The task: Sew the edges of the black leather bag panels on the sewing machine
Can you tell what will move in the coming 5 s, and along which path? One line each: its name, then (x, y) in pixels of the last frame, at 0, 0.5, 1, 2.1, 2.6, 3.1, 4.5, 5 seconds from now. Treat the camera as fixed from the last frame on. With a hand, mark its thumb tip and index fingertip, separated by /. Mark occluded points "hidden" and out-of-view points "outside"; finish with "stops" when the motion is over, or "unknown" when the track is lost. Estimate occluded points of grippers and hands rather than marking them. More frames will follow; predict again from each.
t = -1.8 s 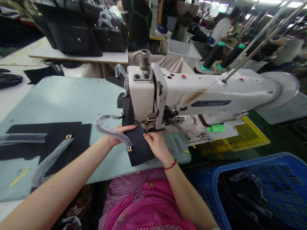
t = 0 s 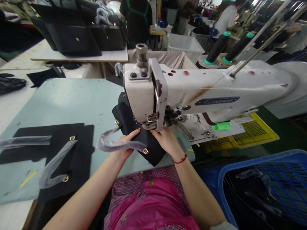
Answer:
black leather bag panel with wrapped handle: (139, 134) (139, 130) (139, 132) (138, 133) (136, 134) (135, 132) (122, 135) (121, 137)
right hand: (153, 131)/(152, 135) (149, 135)/(148, 141) (150, 144)/(150, 150) (152, 147)/(149, 153) (151, 146)/(152, 155) (150, 138)/(151, 147) (150, 142)/(149, 150) (152, 141)/(150, 138)

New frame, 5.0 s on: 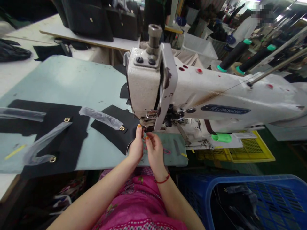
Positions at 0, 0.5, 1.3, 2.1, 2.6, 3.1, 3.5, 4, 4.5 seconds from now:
black leather bag panel with wrapped handle: (117, 128) (118, 127) (105, 138) (109, 140) (111, 140) (111, 137) (110, 136) (109, 130) (114, 123)
left hand: (141, 127)/(146, 132) (113, 140)/(114, 125) (132, 143)/(135, 122) (135, 142)/(137, 124) (135, 141)/(137, 123) (135, 134)/(135, 121) (135, 132)/(134, 121) (135, 118)/(137, 121) (126, 126)/(124, 127)
right hand: (147, 138)/(146, 135) (140, 127)/(138, 138) (142, 129)/(143, 139) (147, 135)/(147, 144) (146, 132)/(148, 142) (147, 139)/(146, 148) (146, 142)/(144, 153) (145, 131)/(142, 141) (145, 125)/(140, 133)

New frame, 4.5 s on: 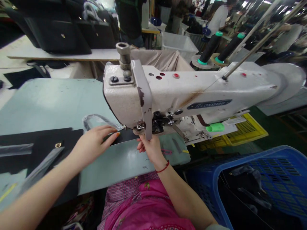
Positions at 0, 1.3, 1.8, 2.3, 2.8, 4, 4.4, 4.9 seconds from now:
black leather bag panel with wrapped handle: (108, 138) (97, 144) (110, 167) (98, 179) (107, 171) (144, 174) (142, 167) (139, 171)
left hand: (121, 137)/(120, 138) (138, 132)/(135, 140) (138, 132)/(142, 142) (132, 144)/(132, 140) (137, 133)/(138, 123) (137, 133)/(137, 132) (125, 149)/(124, 137) (128, 148)/(132, 136)
right hand: (140, 132)/(138, 141) (142, 147)/(140, 155) (141, 150)/(142, 160) (140, 137)/(137, 145) (133, 136)/(134, 146) (139, 140)/(148, 148) (140, 142)/(150, 150) unknown

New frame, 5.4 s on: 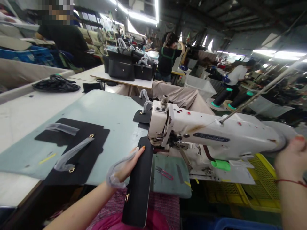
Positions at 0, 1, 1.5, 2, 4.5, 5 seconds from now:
black leather bag panel with wrapped handle: (139, 182) (121, 185) (113, 179) hidden (134, 131) (134, 131)
black leather bag panel with wrapped handle: (81, 152) (81, 152) (81, 152) (81, 152) hidden (160, 221)
sewing machine handwheel: (285, 138) (278, 141) stops
left hand: (142, 153)/(145, 146) (125, 160)/(118, 144) (109, 139)/(116, 141) (63, 151)/(62, 147) unknown
right hand: (297, 133)/(285, 139) (135, 176)/(135, 168) (131, 159)/(129, 157) unknown

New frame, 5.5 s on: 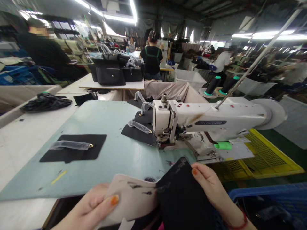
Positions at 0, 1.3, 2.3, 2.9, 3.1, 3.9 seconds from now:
black leather bag panel with wrapped handle: (163, 195) (142, 191) (140, 194) (137, 194) (138, 193) (123, 172)
right hand: (192, 166)/(188, 175) (156, 180)/(148, 175) (141, 177)/(137, 181) (141, 175)/(135, 181) (140, 175)/(136, 182) (160, 162)/(158, 155)

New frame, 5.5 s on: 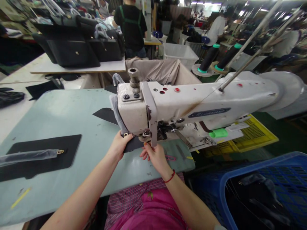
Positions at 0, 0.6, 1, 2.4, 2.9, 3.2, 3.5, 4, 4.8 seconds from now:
black leather bag panel with wrapped handle: (106, 115) (106, 115) (106, 115) (106, 115) (106, 115) (106, 115) (106, 115) (114, 122) hidden
black leather bag panel with wrapped handle: (130, 131) (128, 128) (127, 128) (117, 129) (112, 151) (116, 157) (116, 158) (116, 158) hidden
left hand: (135, 134)/(132, 130) (137, 142)/(137, 140) (136, 140)/(136, 139) (136, 143)/(134, 143) (142, 151)/(141, 147) (148, 155)/(151, 151) (122, 161)/(129, 153) (130, 131)/(135, 122) unknown
right hand: (145, 142)/(142, 151) (144, 145)/(142, 154) (144, 141)/(141, 152) (142, 141)/(139, 151) (147, 140)/(149, 153) (153, 143)/(152, 152) (168, 160)/(165, 155) (169, 161)/(169, 156) unknown

